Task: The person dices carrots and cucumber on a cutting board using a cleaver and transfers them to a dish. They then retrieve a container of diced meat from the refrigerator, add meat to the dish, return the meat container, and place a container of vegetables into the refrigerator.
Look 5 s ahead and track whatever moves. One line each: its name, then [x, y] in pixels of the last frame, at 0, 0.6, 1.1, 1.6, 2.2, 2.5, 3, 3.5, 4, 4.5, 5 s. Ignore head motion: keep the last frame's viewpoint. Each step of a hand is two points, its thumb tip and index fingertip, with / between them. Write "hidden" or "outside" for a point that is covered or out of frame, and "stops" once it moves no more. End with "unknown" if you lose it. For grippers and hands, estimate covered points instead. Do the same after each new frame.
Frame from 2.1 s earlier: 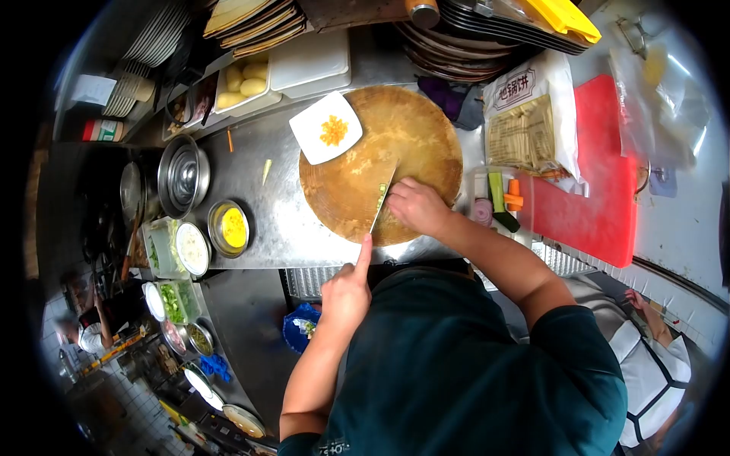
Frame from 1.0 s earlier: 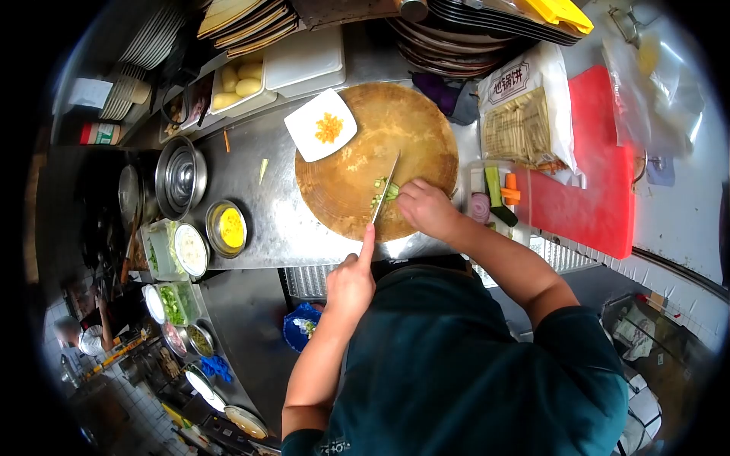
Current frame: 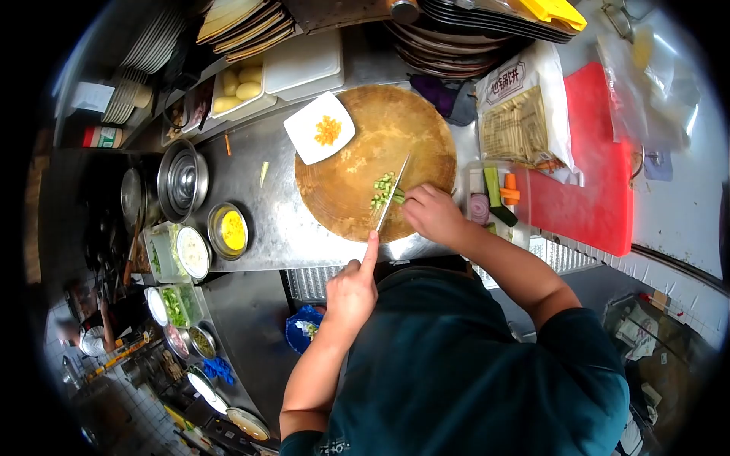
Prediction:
cleaver with wooden handle: [389, 205] [397, 205] [401, 209] [403, 209] [410, 210] [401, 207] [384, 225] [356, 236] [366, 223] [388, 218] [307, 178]
left hand: [363, 275]/[372, 232] [370, 271]/[381, 230] [373, 274]/[386, 232] [377, 272]/[388, 231] [379, 273]/[391, 234] [377, 274]/[384, 234] [366, 277]/[381, 247] [320, 305]/[317, 278] [364, 266]/[342, 237] [384, 249]/[366, 219] [308, 211]/[279, 182]
right hand: [409, 214]/[409, 210] [412, 212]/[412, 210] [415, 214]/[414, 210] [422, 217]/[422, 214] [423, 220]/[422, 215] [431, 222]/[429, 216] [393, 240]/[384, 208] [413, 218]/[405, 180] [380, 200]/[388, 161] [378, 182]/[385, 155] [279, 137]/[277, 111]

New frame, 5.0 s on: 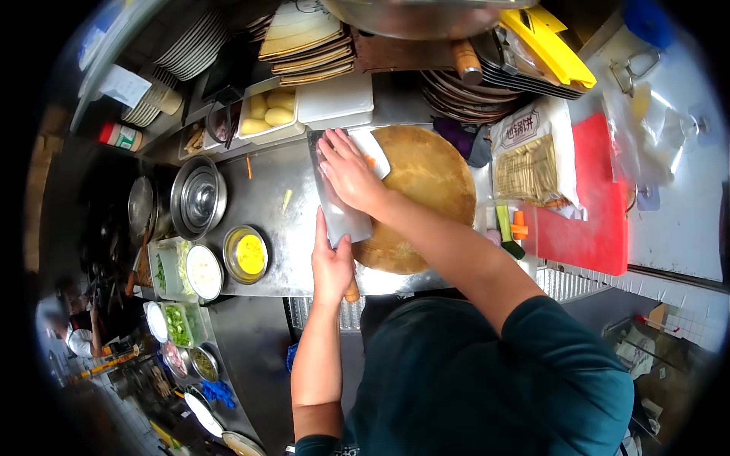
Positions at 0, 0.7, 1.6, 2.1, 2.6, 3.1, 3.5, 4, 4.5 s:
cleaver with wooden handle: [342, 209] [321, 211] [426, 215] stops
pale green cucumber scrap: [286, 199] [286, 199] [286, 199] [286, 199] [276, 187] [245, 165] [266, 218] [307, 298] hidden
left hand: [348, 240]/[319, 211] [327, 251]/[301, 224] [406, 260]/[411, 237] [299, 231]/[295, 225] [273, 190]/[269, 187] [246, 169]/[246, 168] [269, 173]/[270, 175] [312, 300]/[316, 303] [291, 383]/[287, 391]
right hand: [324, 167]/[322, 141] [342, 155]/[344, 140] [500, 134]/[499, 109] [510, 209]/[509, 189] [491, 280]/[499, 258] [477, 328]/[490, 310] [474, 333]/[487, 315] [477, 362]/[483, 343] [487, 388]/[489, 375]

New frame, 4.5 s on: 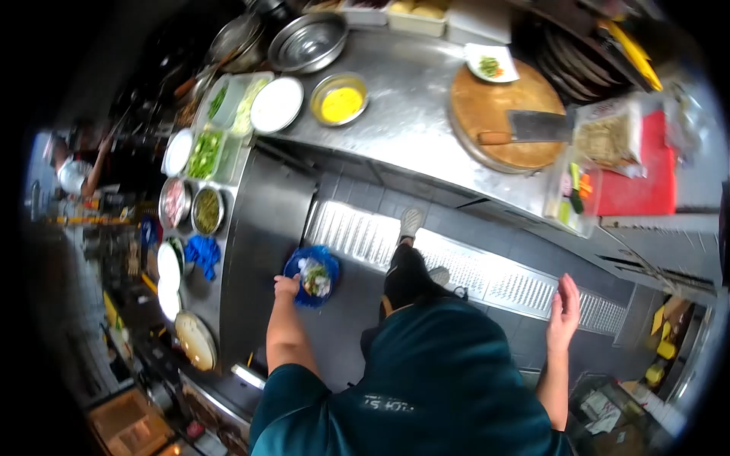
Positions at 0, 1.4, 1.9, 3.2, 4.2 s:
left hand: [296, 272]/[284, 282] [612, 274]/[612, 262] [641, 291]/[643, 281] unknown
right hand: [559, 295]/[563, 279] [688, 311]/[686, 311] [701, 289]/[702, 289] unknown

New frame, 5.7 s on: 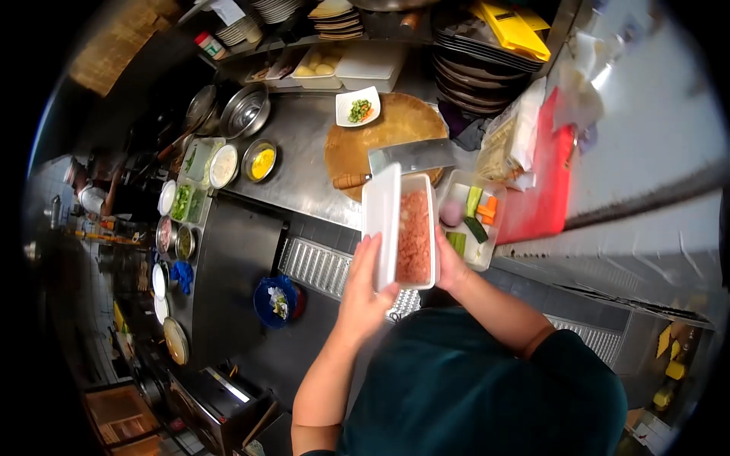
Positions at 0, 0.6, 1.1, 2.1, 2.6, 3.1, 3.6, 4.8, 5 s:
white plastic container of diced meat: [411, 233] [402, 143] stops
white plastic lid: [382, 225] [355, 113] [282, 118] [268, 129] [270, 134] [263, 138] [268, 136] [257, 159] [258, 172]
handful of pink diced meat: hidden hidden hidden [400, 144] [391, 113] [363, 108] [356, 111] stops
left hand: [399, 287]/[375, 236] [342, 132]/[362, 122] [252, 142]/[280, 129] [239, 149]/[265, 137] [241, 152]/[268, 142] [235, 159]/[262, 147] [239, 155]/[267, 144] [237, 178]/[263, 168] [242, 193]/[264, 182]
right hand: [434, 222]/[402, 222] [427, 142]/[427, 138] [402, 157]/[404, 142] [389, 141]/[388, 137] [374, 95]/[375, 95] [352, 96]/[355, 98] [349, 99]/[353, 98] [376, 112]/[377, 111] [349, 107]/[348, 105]

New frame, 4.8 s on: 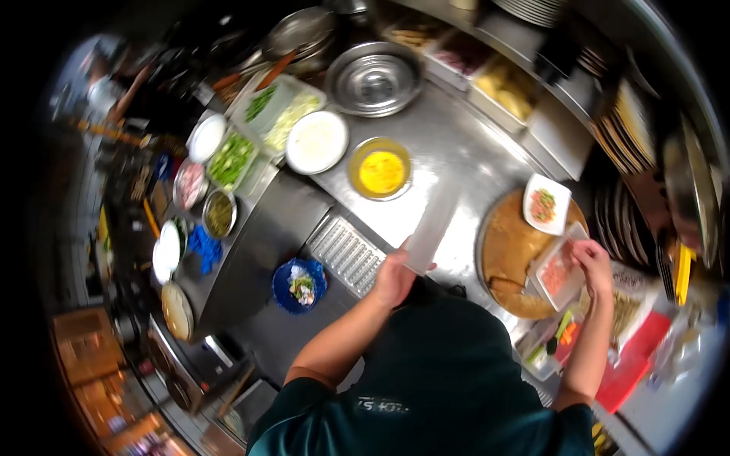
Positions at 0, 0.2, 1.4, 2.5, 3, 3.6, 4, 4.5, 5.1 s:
white plastic container of diced meat: [561, 269] [561, 269] [561, 269] [561, 269] [561, 269] [561, 263] [564, 315] [523, 409] outside
white plastic lid: [432, 226] [413, 234] [426, 250] [550, 273] [597, 286] [581, 277] [580, 333] [533, 428] outside
left hand: [403, 252]/[426, 231] [391, 264]/[413, 241] [382, 282]/[408, 257] [498, 292]/[510, 264] [568, 316]/[581, 280] [552, 277]/[546, 260] [546, 340]/[548, 321] [500, 418]/[515, 401] outside/[530, 454]
right hand: [575, 250]/[575, 245] [564, 234]/[563, 227] [556, 203]/[554, 202] [599, 306]/[601, 302] outside [568, 298]/[568, 291] [556, 355]/[561, 344] [549, 429]/[548, 415] outside

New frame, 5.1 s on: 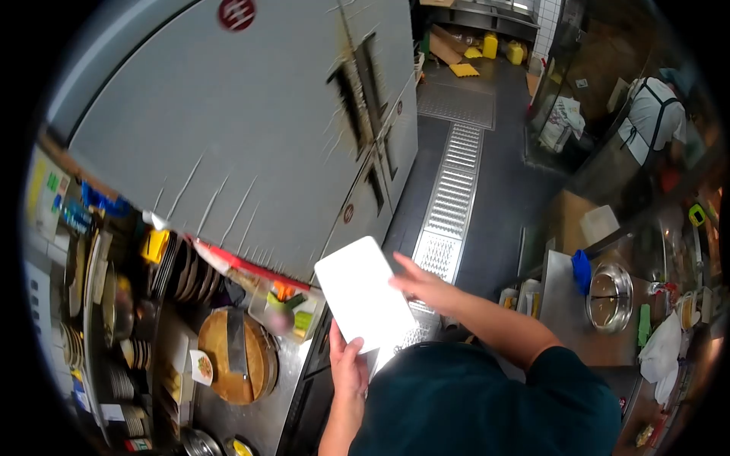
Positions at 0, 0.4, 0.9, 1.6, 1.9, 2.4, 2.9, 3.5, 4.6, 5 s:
grey upper refrigerator door: [382, 51] [382, 51] [382, 51] [384, 25] [464, 15] [456, 10] [414, 2] [380, 37] [353, 88] hidden
white plastic container of diced meat: [365, 296] [424, 211] [416, 158] [390, 131] [397, 45] [347, 24] [323, 12] hidden hidden hidden
white plastic lid: [364, 294] [431, 200] [417, 146] [390, 119] [398, 38] [343, 17] [319, 8] hidden hidden hidden
left hand: [362, 342]/[342, 313] [434, 242]/[408, 224] [405, 180]/[394, 166] [394, 143]/[380, 149] [405, 48]/[390, 58] [355, 16]/[350, 28] [390, 71]/[371, 79] [486, 294]/[490, 301] [461, 392]/[459, 397] [401, 439]/[401, 442]
right hand: [391, 278]/[390, 265] [468, 220]/[456, 216] [416, 113]/[410, 126] [405, 74]/[405, 67] [472, 93]/[463, 89] [487, 84]/[474, 82] [446, 90]/[436, 68] [366, 89]/[372, 77] [308, 305]/[328, 306] [324, 311]/[323, 311]

